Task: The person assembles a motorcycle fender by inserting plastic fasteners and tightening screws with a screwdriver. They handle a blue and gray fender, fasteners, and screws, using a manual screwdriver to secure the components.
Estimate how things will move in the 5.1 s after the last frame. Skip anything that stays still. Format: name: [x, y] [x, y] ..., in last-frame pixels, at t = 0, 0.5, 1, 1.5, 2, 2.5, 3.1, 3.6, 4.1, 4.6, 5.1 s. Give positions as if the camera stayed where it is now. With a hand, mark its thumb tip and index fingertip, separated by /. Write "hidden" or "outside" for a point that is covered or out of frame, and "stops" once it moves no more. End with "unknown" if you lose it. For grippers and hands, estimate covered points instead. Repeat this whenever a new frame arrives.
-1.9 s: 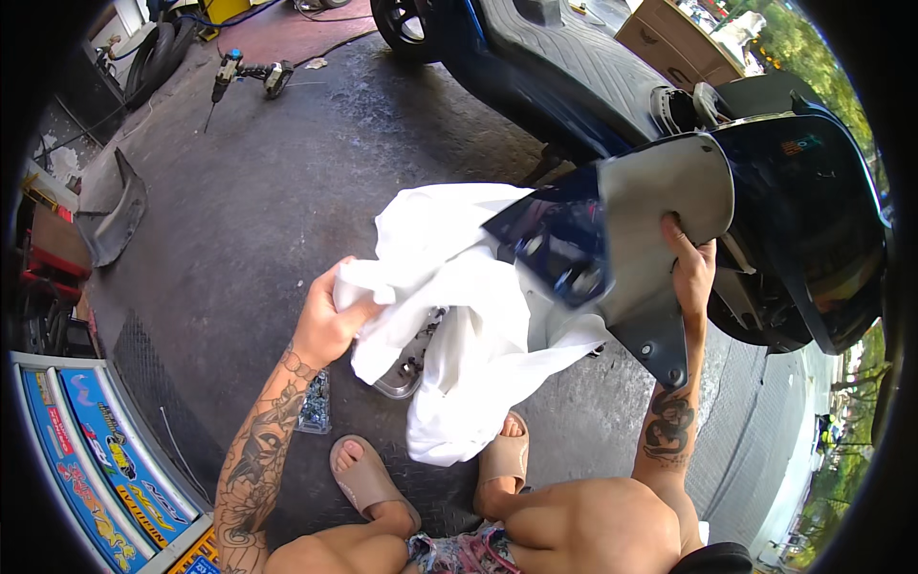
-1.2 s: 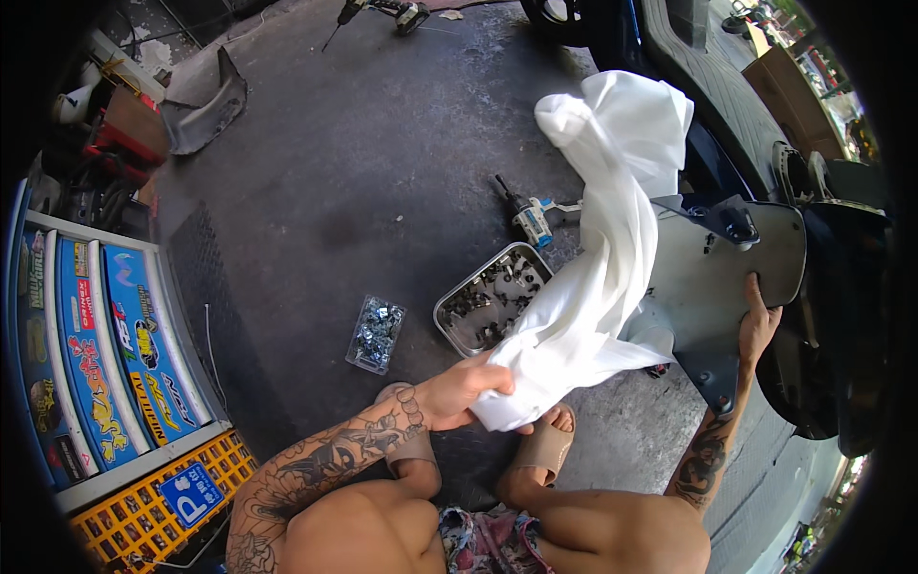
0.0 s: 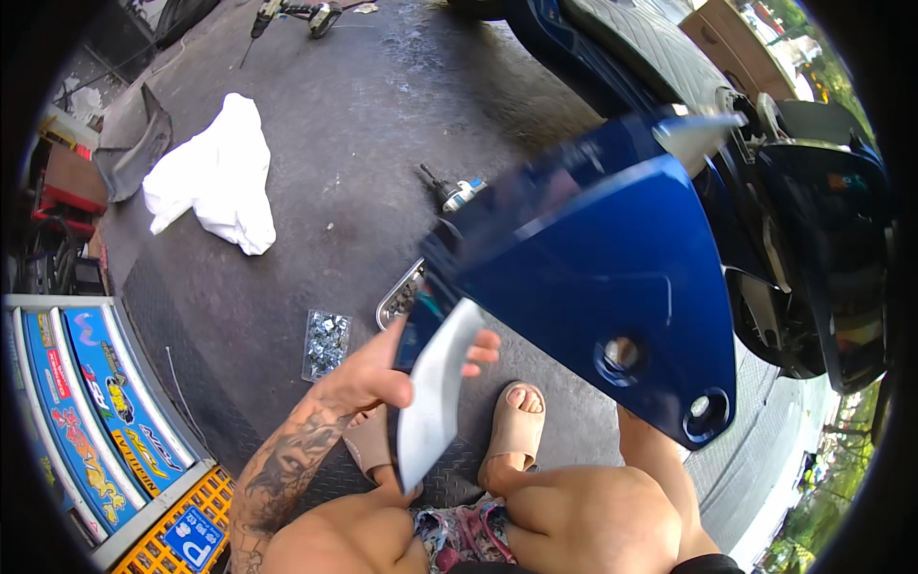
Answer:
blue and gray motorcycle fender: [559, 258] [256, 286] [365, 403] [397, 451] [425, 459] [448, 459] [438, 456] [444, 464] [430, 455] [435, 471] [438, 473]
small brown-handled screwdriver: hidden hidden hidden hidden hidden [416, 299] [416, 299] [416, 299] [424, 295] [433, 290] [441, 285]
round grommet fastener: hidden hidden hidden hidden hidden [458, 367] [429, 391] [430, 397] [426, 398] [423, 398] [425, 405]
left hand: [416, 397]/[473, 313] [308, 416]/[244, 354] [230, 445]/[143, 380] [403, 418]/[373, 378] [416, 408]/[406, 400] [440, 415]/[442, 405] [443, 421]/[449, 406] [435, 427]/[445, 418] [412, 390]/[422, 399] [424, 403]/[427, 390] [420, 408]/[427, 395]
right hand: [635, 152]/[605, 145] [463, 271]/[445, 258] [360, 341]/[399, 376] [433, 279]/[428, 270] [472, 250]/[464, 245] [468, 383]/[453, 364] [449, 394]/[436, 390] [444, 398]/[434, 395] [423, 396]/[420, 387] [442, 333]/[433, 330] [433, 292]/[427, 274]

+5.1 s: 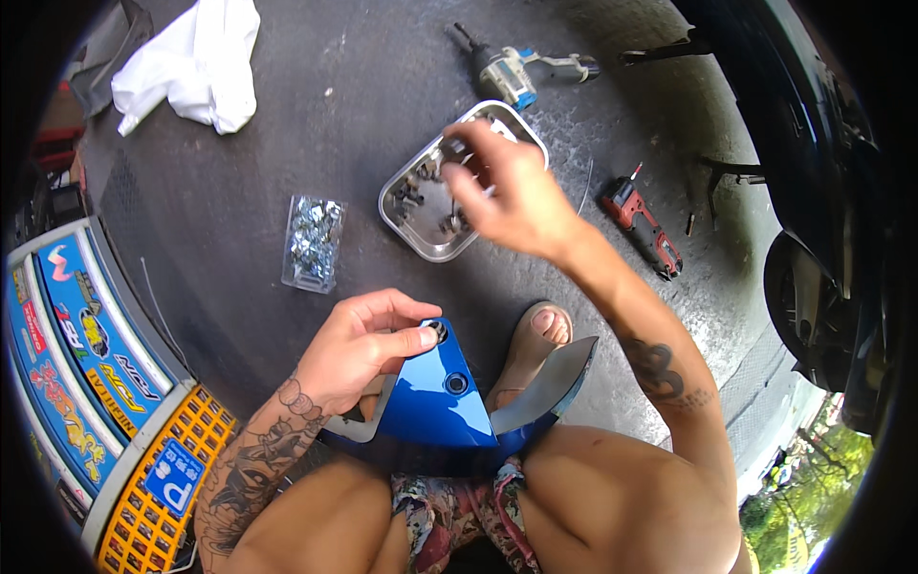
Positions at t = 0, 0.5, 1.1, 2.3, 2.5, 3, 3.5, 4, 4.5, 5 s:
small brown-handled screwdriver: [470, 169] [458, 252] [450, 266] [482, 304] [476, 311] [487, 320] [538, 266] [470, 315] [464, 313] [467, 325]
left hand: [426, 335]/[436, 316] [430, 334]/[439, 320] [430, 339]/[437, 322] [439, 326]/[444, 324] [437, 329]/[443, 327] [441, 351]/[454, 329] [426, 342]/[434, 322] [426, 344]/[435, 319] [422, 339]/[426, 311] [437, 355]/[445, 337]
right hand: [459, 176]/[453, 151] [458, 284]/[435, 222] [454, 293]/[433, 233] [500, 321]/[500, 301] [491, 316]/[494, 297] [499, 320]/[503, 310] [504, 289]/[506, 279] [497, 311]/[506, 293] [449, 335]/[443, 317] [453, 354]/[446, 330]

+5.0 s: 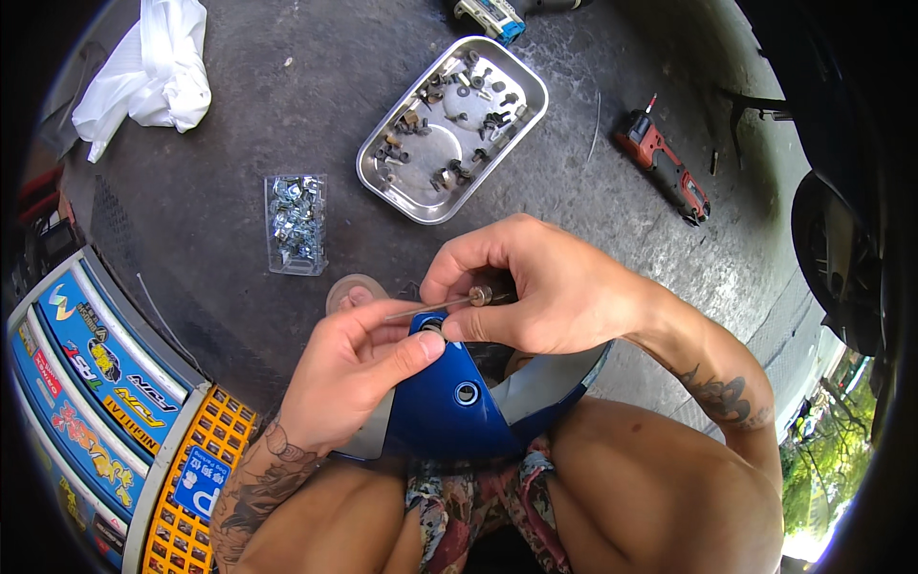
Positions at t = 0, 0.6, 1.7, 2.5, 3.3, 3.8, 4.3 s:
blue and gray motorcycle fender: [452, 420] [338, 276] [401, 191] [429, 197] [406, 322] [343, 244] [405, 335]
small brown-handled screwdriver: [470, 297] [639, 386] [644, 367] [572, 321] [573, 340] [573, 353] [521, 350]
round grommet fastener: [432, 329] [507, 389] [540, 352] [492, 306] [465, 296] [445, 310] [412, 337]
left hand: [435, 340]/[445, 315] [498, 408]/[500, 350] [552, 363]/[561, 278] [483, 324]/[520, 236] [420, 320]/[447, 230] [441, 342]/[445, 245] [411, 373]/[423, 281]
right hand: [452, 338]/[443, 308] [546, 442]/[541, 384] [631, 388]/[627, 360] [589, 345]/[569, 302] [580, 383]/[543, 303] [561, 369]/[531, 314] [595, 369]/[609, 352]

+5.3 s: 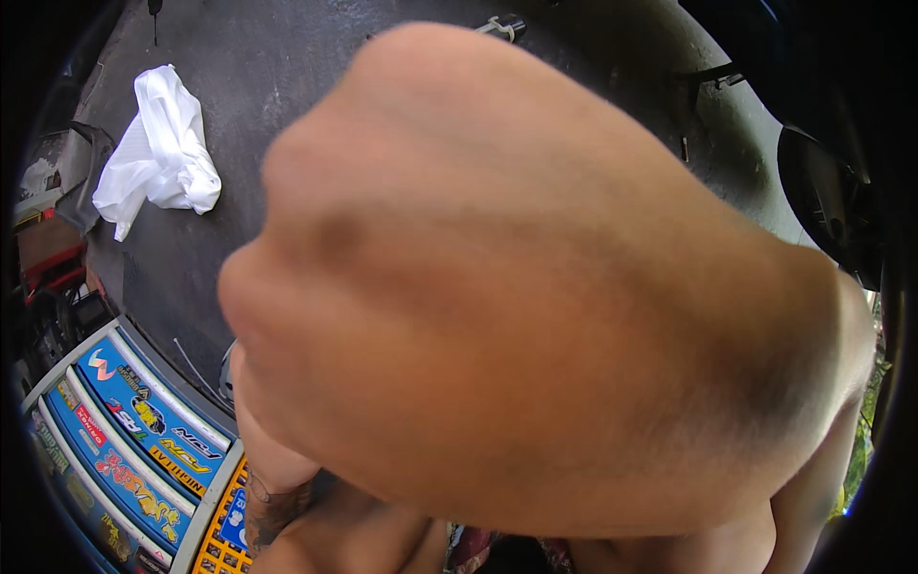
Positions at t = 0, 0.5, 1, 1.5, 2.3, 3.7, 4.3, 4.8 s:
blue and gray motorcycle fender: [361, 410] [358, 429] [440, 436] [452, 436] [440, 436] [438, 438] [427, 440] [424, 440]
left hand: [369, 367]/[357, 315] [356, 345]/[346, 324] [414, 364]/[430, 341] [439, 367]/[453, 353] [429, 369]/[447, 360] [415, 373]/[435, 357] [411, 364]/[428, 358] [419, 371]/[432, 359]
right hand: [433, 359]/[434, 351] [399, 352]/[393, 342] [435, 338]/[471, 325] [463, 343]/[471, 333] [446, 361]/[452, 338] [448, 374]/[463, 353] [457, 375]/[467, 369] [455, 388]/[480, 381]

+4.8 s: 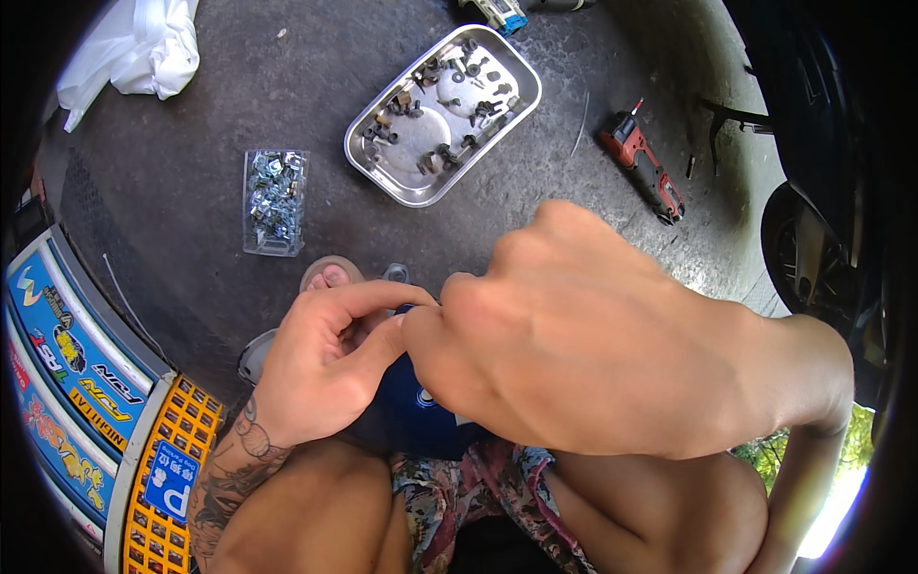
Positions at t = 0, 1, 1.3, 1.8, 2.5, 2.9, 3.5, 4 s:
left hand: [413, 331]/[428, 317] [404, 322]/[418, 302] [398, 324]/[412, 305] [418, 323]/[436, 316] [409, 317]/[432, 321] [409, 315]/[428, 318] [402, 316]/[416, 304] [404, 324]/[421, 304]
right hand: [485, 363]/[529, 359] [498, 325]/[473, 310] [494, 325]/[470, 310] [477, 336]/[474, 319] [498, 333]/[479, 325] [485, 329]/[469, 323] [478, 325]/[476, 316] [515, 343]/[513, 324]

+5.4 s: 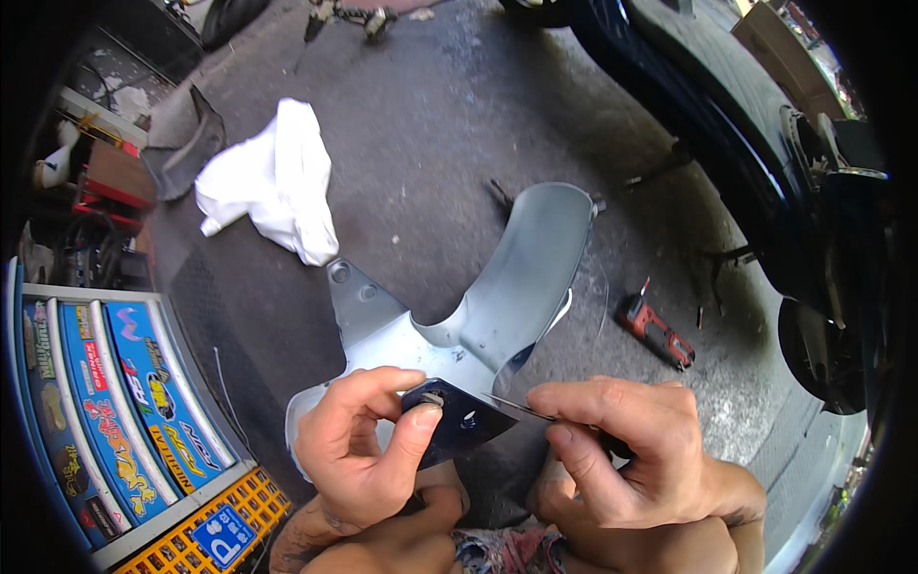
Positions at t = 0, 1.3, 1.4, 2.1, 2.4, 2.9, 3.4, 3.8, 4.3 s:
blue and gray motorcycle fender: [438, 352] [461, 299] [469, 298] [486, 305] [441, 283] [455, 290] [397, 391] [522, 365] [365, 383]
small brown-handled screwdriver: [559, 420] [422, 431] [410, 436] [404, 432] [396, 447] [464, 378] [681, 234] hidden hidden
round grommet fastener: [432, 400] [395, 438] [386, 444] [370, 422] [368, 442] [363, 410] [336, 354] [360, 132] [457, 268]
left hand: [426, 409]/[407, 373] [392, 451]/[354, 425] [368, 458]/[330, 423] [327, 429]/[282, 399] [338, 470]/[259, 419] [339, 412]/[282, 352] [314, 359]/[311, 310] [330, 122]/[349, 115] [438, 282]/[463, 274]
right hand: [553, 429]/[529, 399] [475, 466]/[433, 422] [462, 479]/[422, 429] [459, 481]/[422, 433] [456, 483]/[425, 434] [495, 413]/[474, 373] [675, 247]/[665, 233] [608, 316]/[584, 299] [666, 481]/[645, 397]

